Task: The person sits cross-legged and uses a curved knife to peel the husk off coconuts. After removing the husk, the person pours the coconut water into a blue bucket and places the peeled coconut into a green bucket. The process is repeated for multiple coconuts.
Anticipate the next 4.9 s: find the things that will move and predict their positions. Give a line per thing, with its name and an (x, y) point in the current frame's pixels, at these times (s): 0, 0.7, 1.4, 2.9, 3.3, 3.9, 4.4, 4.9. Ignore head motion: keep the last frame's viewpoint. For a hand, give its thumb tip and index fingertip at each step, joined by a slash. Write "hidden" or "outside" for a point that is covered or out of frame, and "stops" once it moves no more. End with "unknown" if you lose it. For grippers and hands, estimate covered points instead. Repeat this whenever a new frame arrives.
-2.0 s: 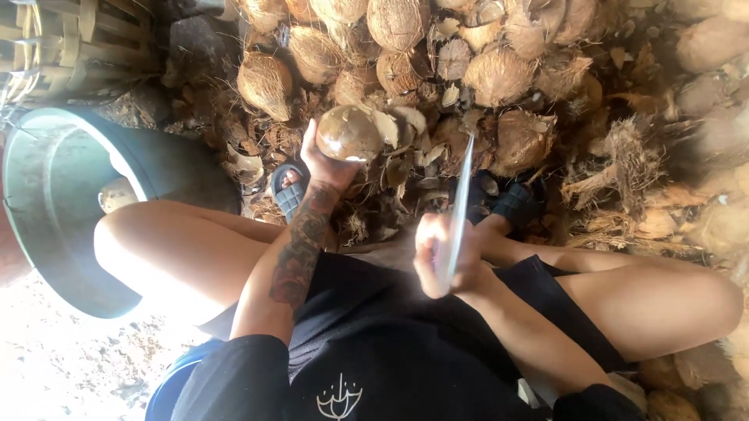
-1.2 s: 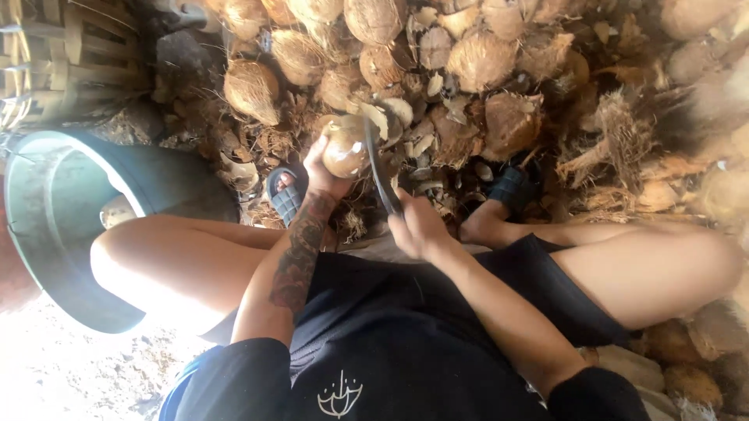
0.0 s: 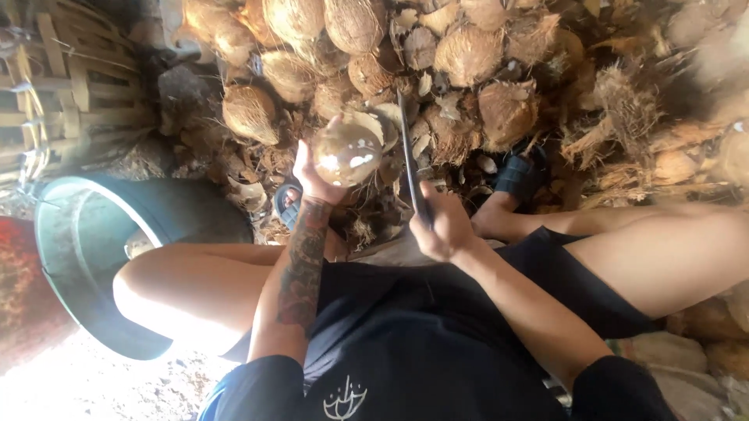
curved knife: (412, 170) (419, 173) (373, 187) (382, 113) stops
smooth peeled coconut: (348, 153) (341, 163) (340, 171) (207, 136) (38, 244) (219, 230) (179, 238) hidden
left hand: (302, 140)/(334, 116) (311, 125)/(347, 129) (324, 141)/(344, 152) (142, 161)/(185, 115) (128, 295)/(116, 291) (157, 294)/(190, 298) (154, 283)/(183, 280) (55, 78)/(71, 85)
right hand: (410, 217)/(416, 211) (416, 214)/(417, 214) (406, 226)/(407, 222) (211, 164)/(191, 103) (51, 259)/(54, 260) (226, 227)/(217, 240) (125, 229)/(136, 234) (217, 36)/(213, 34)

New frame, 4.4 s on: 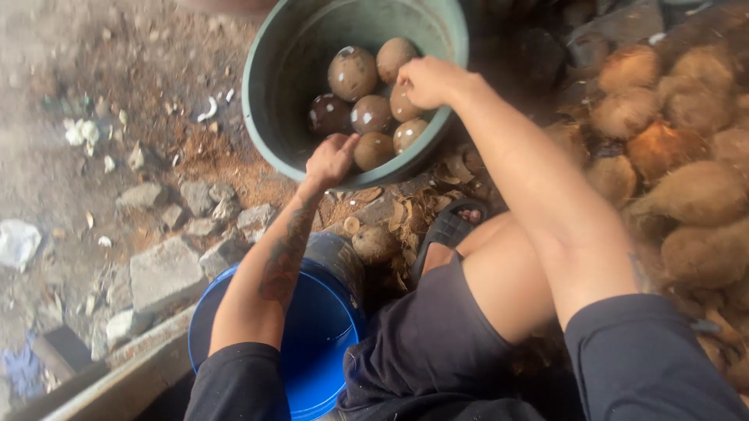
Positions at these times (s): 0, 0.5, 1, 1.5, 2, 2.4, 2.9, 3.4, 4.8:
curved knife: (669, 359) (669, 359) (652, 334) (642, 324) (644, 345) outside (628, 402) outside outside
fibrous tan coconut: (546, 149) (546, 149) (546, 149) (544, 145) (551, 151) (639, 225) (570, 274) (559, 273) (565, 264)
left hand: (355, 127)/(353, 143) (743, 120)/(726, 130) (557, 263)/(552, 246) (558, 164)/(527, 126) (569, 168)/(553, 135) (662, 219)/(648, 217) (592, 250)/(571, 248) (589, 252)/(556, 243) (565, 251)/(576, 258)
right hand: (411, 83)/(399, 87) (728, 196)/(719, 183) (581, 344)/(594, 345) (570, 343)/(601, 344) (588, 370)/(607, 366) outside (552, 385)/(545, 401) outside (549, 413)/outside

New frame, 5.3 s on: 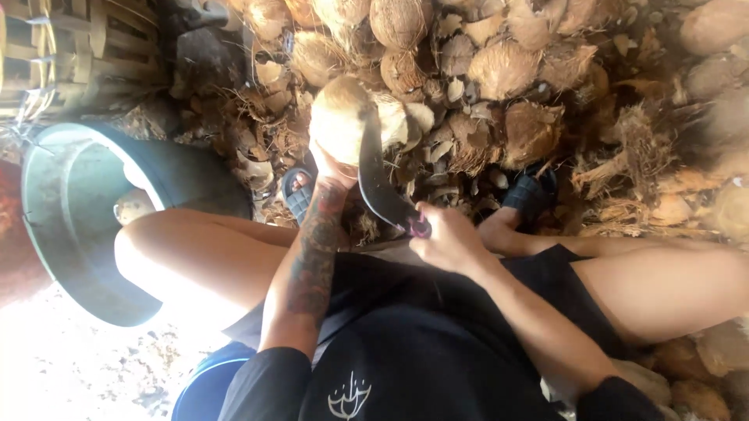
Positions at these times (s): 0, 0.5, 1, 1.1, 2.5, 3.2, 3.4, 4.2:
curved knife: (379, 189) (458, 188) (507, 231) (407, 181) (453, 86) stops
fibrous tan coconut: (344, 122) (366, 140) (362, 145) (362, 139) (436, 141) (422, 188) (441, 185) (380, 151)
strip of coconut husk: hidden hidden hidden hidden (476, 116) (488, 149) (567, 112) (657, 112)
left hand: (323, 125)/(343, 119) (327, 134)/(349, 126) (327, 134)/(349, 129) (327, 134)/(348, 127) (409, 162)/(412, 104) (429, 195)/(447, 137) (422, 200)/(448, 150) (396, 154)/(404, 142)
right hand: (417, 242)/(420, 234) (420, 230)/(427, 244) (420, 213)/(426, 214) (412, 215)/(419, 221) (479, 95)/(468, 99) (491, 99)/(475, 133) (516, 84)/(497, 119) (599, 141)/(633, 128)

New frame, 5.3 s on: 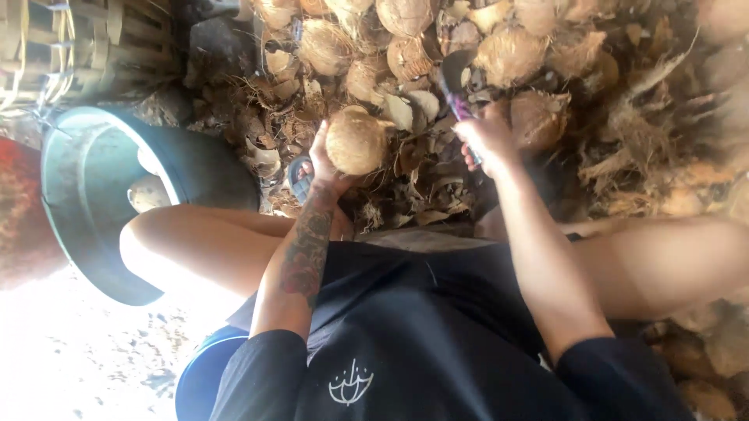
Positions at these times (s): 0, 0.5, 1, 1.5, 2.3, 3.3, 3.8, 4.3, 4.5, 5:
curved knife: (458, 99) (606, 255) (508, 271) (503, 237) (417, 197) (566, 273) (462, 239) (487, 148) (501, 246) (471, 252)
fibrous tan coconut: (356, 141) (362, 138) (363, 141) (370, 146) (370, 155) (369, 144) (375, 149) (376, 141) (378, 153) (379, 156)
left hand: (326, 116)/(355, 107) (329, 119)/(356, 114) (333, 122)/(355, 119) (340, 127)/(366, 126) (347, 130)/(369, 123) (340, 121)/(368, 118) (355, 125)/(378, 125) (348, 121)/(377, 118) (351, 126)/(378, 124) (356, 130)/(375, 126)
right hand: (462, 127)/(471, 121) (441, 220)/(439, 218) (421, 238)/(430, 248) (425, 235)/(428, 242) (419, 235)/(428, 249) (433, 238)/(440, 254) (421, 226)/(426, 235) (441, 222)/(445, 240) (424, 226)/(429, 228) (420, 230)/(434, 232)

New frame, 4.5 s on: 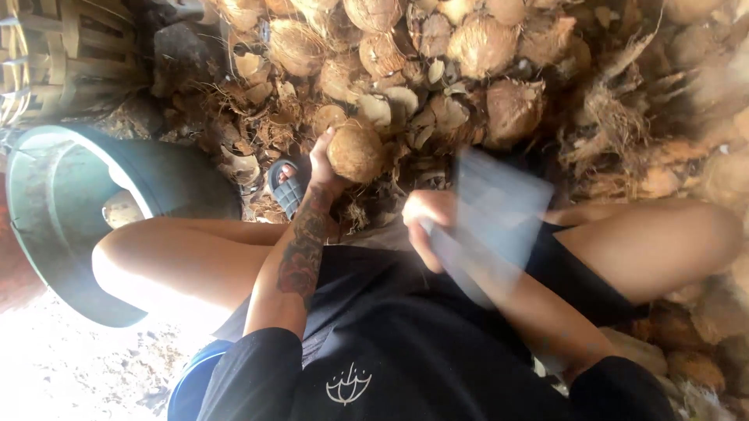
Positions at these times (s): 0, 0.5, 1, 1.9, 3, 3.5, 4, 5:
curved knife: (482, 240) (453, 248) (505, 265) (415, 196) (384, 180) (547, 297) (465, 180) (408, 196)
fibrous tan coconut: (356, 153) (357, 156) (355, 155) (348, 143) (342, 146) (341, 153) (339, 140) (341, 133)
left hand: (326, 127)/(354, 123) (332, 131)/(352, 125) (334, 130)/(358, 126) (312, 121)/(344, 111) (323, 124)/(342, 118) (315, 131)/(342, 128) (313, 121)/(337, 115) (311, 113)/(335, 106)
right hand: (405, 225)/(410, 226) (401, 229)/(416, 230) (411, 234)/(413, 235) (411, 228)/(419, 244) (406, 224)/(415, 232) (408, 243)/(416, 249) (409, 230)/(414, 232) (406, 226)/(416, 234)

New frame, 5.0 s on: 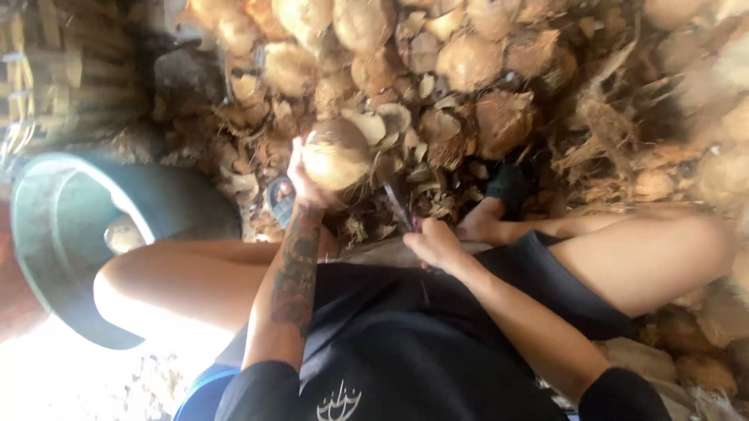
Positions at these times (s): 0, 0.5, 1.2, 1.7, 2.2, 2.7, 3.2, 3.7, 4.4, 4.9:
curved knife: (404, 213) (394, 201) (398, 202) (394, 204) (395, 194) (403, 216) (445, 217) (498, 157) (557, 307) (480, 158)
left hand: (306, 137)/(329, 128) (296, 140)/(326, 130) (307, 144)/(339, 140) (307, 144)/(334, 134) (311, 144)/(337, 134) (301, 142)/(328, 129) (300, 150)/(323, 137) (304, 142)/(337, 124) (318, 143)/(349, 141) (310, 142)/(335, 141)
right hand: (402, 243)/(413, 250) (396, 236)/(401, 240) (405, 240)/(417, 253) (403, 240)/(414, 248) (383, 253)/(388, 257) (400, 243)/(406, 249) (398, 233)/(405, 239) (428, 216)/(437, 213) (416, 233)/(424, 246) (424, 228)/(429, 233)

